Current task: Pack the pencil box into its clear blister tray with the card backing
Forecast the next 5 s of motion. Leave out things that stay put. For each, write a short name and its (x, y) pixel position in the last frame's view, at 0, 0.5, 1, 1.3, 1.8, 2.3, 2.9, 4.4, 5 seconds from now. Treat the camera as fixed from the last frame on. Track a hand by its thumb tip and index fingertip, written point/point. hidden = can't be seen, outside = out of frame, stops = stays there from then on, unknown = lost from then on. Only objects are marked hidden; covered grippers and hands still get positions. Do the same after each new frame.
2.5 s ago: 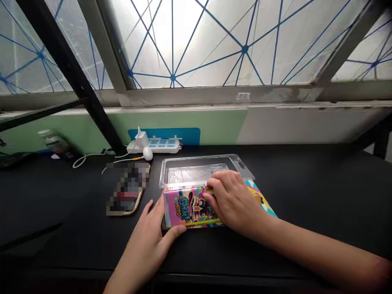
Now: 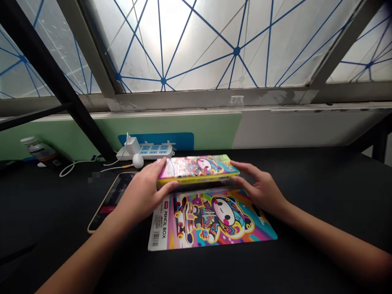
colorful cartoon pencil box: (197, 169) (192, 176) (193, 176) (189, 176) (188, 174) (188, 177) (188, 176) (190, 200) (190, 199)
printed card backing: (209, 218) (209, 218) (209, 217) (215, 224) (219, 232) (221, 239) (223, 243) (278, 202) (286, 206)
clear plastic blister tray: (199, 185) (199, 185) (197, 176) (194, 176) (192, 174) (192, 178) (192, 176) (196, 201) (196, 200)
left hand: (175, 180)/(166, 158) (169, 186)/(166, 170) (189, 195)/(190, 176) (186, 190)/(186, 176) (185, 192)/(186, 175) (184, 190)/(186, 175) (184, 188)/(186, 173) (185, 206)/(188, 187) (185, 207)/(187, 187)
right hand: (234, 176)/(230, 163) (228, 190)/(221, 173) (227, 255)/(205, 214) (228, 253)/(208, 214) (219, 217)/(220, 204) (218, 222)/(219, 210) (220, 213)/(230, 210) (236, 185)/(240, 187) (240, 183)/(249, 187)

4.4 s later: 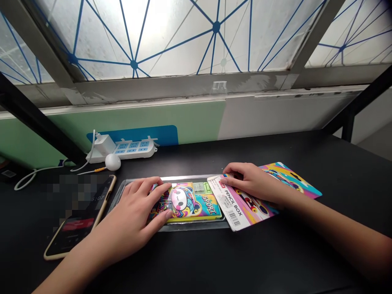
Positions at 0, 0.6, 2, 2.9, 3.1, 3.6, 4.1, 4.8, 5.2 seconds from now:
colorful cartoon pencil box: (173, 202) (173, 201) (176, 197) hidden hidden hidden hidden (188, 193) (191, 195)
printed card backing: (265, 193) (273, 196) (231, 187) (204, 191) (204, 193) (205, 193) (195, 184) (192, 214) (196, 220)
clear plastic blister tray: (178, 203) (178, 203) (169, 203) hidden hidden hidden hidden (191, 196) (194, 197)
left hand: (167, 210)/(171, 188) (167, 211)/(170, 188) (117, 165)/(138, 156) (149, 184)/(137, 164) (148, 179)/(135, 164) (147, 177)/(143, 169) (130, 166)/(139, 167) (147, 191)/(157, 182) (168, 217)/(171, 183)
right hand: (222, 179)/(227, 181) (227, 177)/(236, 180) (199, 184)/(201, 171) (219, 173)/(218, 167) (217, 173)/(216, 168) (218, 174)/(222, 169) (222, 173)/(232, 166) (238, 211)/(225, 197) (234, 214)/(212, 193)

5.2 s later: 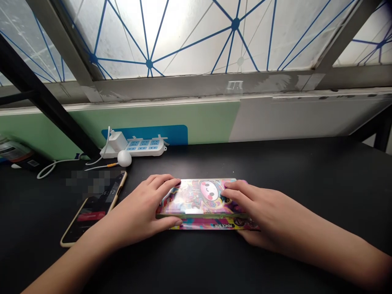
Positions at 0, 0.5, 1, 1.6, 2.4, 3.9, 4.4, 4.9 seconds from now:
printed card backing: (205, 224) (205, 219) (203, 170) (198, 186) (196, 192) (201, 193) (203, 192) (211, 191)
left hand: (176, 217)/(181, 184) (171, 210)/(185, 182) (173, 194)/(166, 157) (169, 200)/(174, 191) (179, 212)/(175, 172) (177, 217)/(174, 172) (182, 220)/(175, 174) (185, 221)/(177, 175)
right hand: (246, 222)/(223, 197) (234, 221)/(223, 173) (233, 204)/(232, 165) (231, 200)/(220, 191) (209, 226)/(199, 196) (173, 238)/(162, 197) (186, 243)/(167, 198) (201, 254)/(177, 199)

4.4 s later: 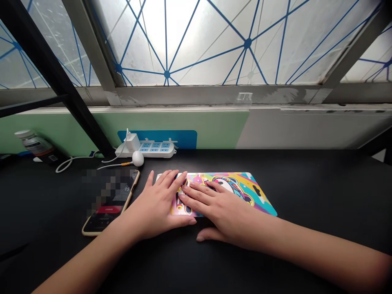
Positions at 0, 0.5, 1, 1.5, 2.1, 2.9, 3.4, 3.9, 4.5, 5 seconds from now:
colorful cartoon pencil box: hidden hidden hidden hidden (189, 187) (193, 196) (182, 188) (176, 181) (184, 177) (186, 178)
printed card backing: (213, 194) (221, 194) (234, 192) (233, 192) (251, 190) (263, 196) (258, 195) (309, 215) (308, 258) (258, 243)
clear plastic blister tray: hidden hidden hidden hidden (185, 188) (193, 198) (184, 190) (181, 182) (188, 178) (190, 179)
left hand: (194, 220)/(186, 176) (196, 221)/(188, 178) (181, 190)/(178, 165) (180, 187)/(182, 173) (174, 182)/(177, 172) (199, 215)/(190, 179) (210, 202)/(201, 174) (194, 185)/(189, 167) (199, 181)/(195, 166) (194, 182)/(195, 170)
right hand: (197, 241)/(180, 197) (212, 251)/(190, 199) (221, 237)/(202, 193) (221, 234)/(202, 193) (237, 218)/(219, 192) (245, 226)/(230, 202) (222, 207)/(206, 189) (284, 225)/(261, 208) outside/(195, 256) (193, 272)/(190, 239)

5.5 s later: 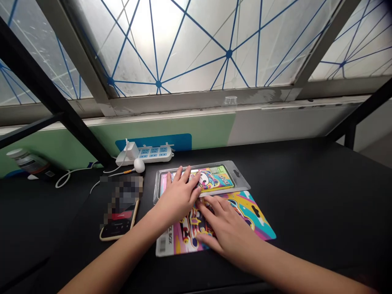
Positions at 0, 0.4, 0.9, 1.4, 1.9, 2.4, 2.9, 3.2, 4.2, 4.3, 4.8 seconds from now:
colorful cartoon pencil box: (197, 180) (196, 181) (200, 181) (198, 181) (202, 181) (213, 223) (214, 227) (223, 233) (216, 227) (216, 225) (214, 224)
left hand: (198, 188)/(201, 175) (197, 191)/(199, 177) (194, 190)/(195, 178) (183, 188)/(181, 170) (173, 193)/(181, 180) (184, 249)/(181, 216) (185, 247)/(168, 204) (188, 256)/(165, 205) (179, 235)/(173, 217) (178, 234)/(170, 216) (183, 246)/(167, 215)
right hand: (199, 238)/(197, 206) (195, 230)/(199, 228) (214, 183)/(213, 180) (216, 187)/(216, 172) (235, 180)/(226, 173) (252, 234)/(244, 222) (253, 234)/(243, 209) (263, 203)/(253, 202) (249, 217)/(255, 225) (248, 216)/(253, 218) (250, 218)/(248, 201)

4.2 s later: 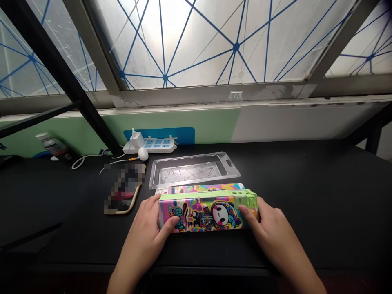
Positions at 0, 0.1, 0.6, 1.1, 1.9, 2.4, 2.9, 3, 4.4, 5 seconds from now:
colorful cartoon pencil box: (207, 212) (207, 210) (205, 209) (205, 209) (199, 207) (204, 207) (207, 206) (206, 205) (191, 167) (184, 165)
printed card backing: (202, 190) (202, 190) (202, 190) (202, 190) (202, 190) (202, 190) (202, 190) (202, 190) (202, 190) (209, 213)
left hand: (172, 214)/(168, 200) (170, 213)/(166, 198) (174, 224)/(162, 196) (171, 221)/(162, 188) (162, 216)/(166, 194) (166, 219)/(161, 192) (158, 215)/(158, 191) (163, 216)/(159, 190) (184, 176)/(181, 157) (189, 171)/(184, 163)
right hand: (240, 206)/(247, 216) (240, 205)/(245, 209) (241, 207)/(243, 193) (212, 211)/(209, 195) (197, 202)/(201, 193) (256, 275)/(237, 201) (247, 217)/(242, 188) (245, 221)/(243, 188) (211, 206)/(204, 192) (202, 213)/(203, 194)

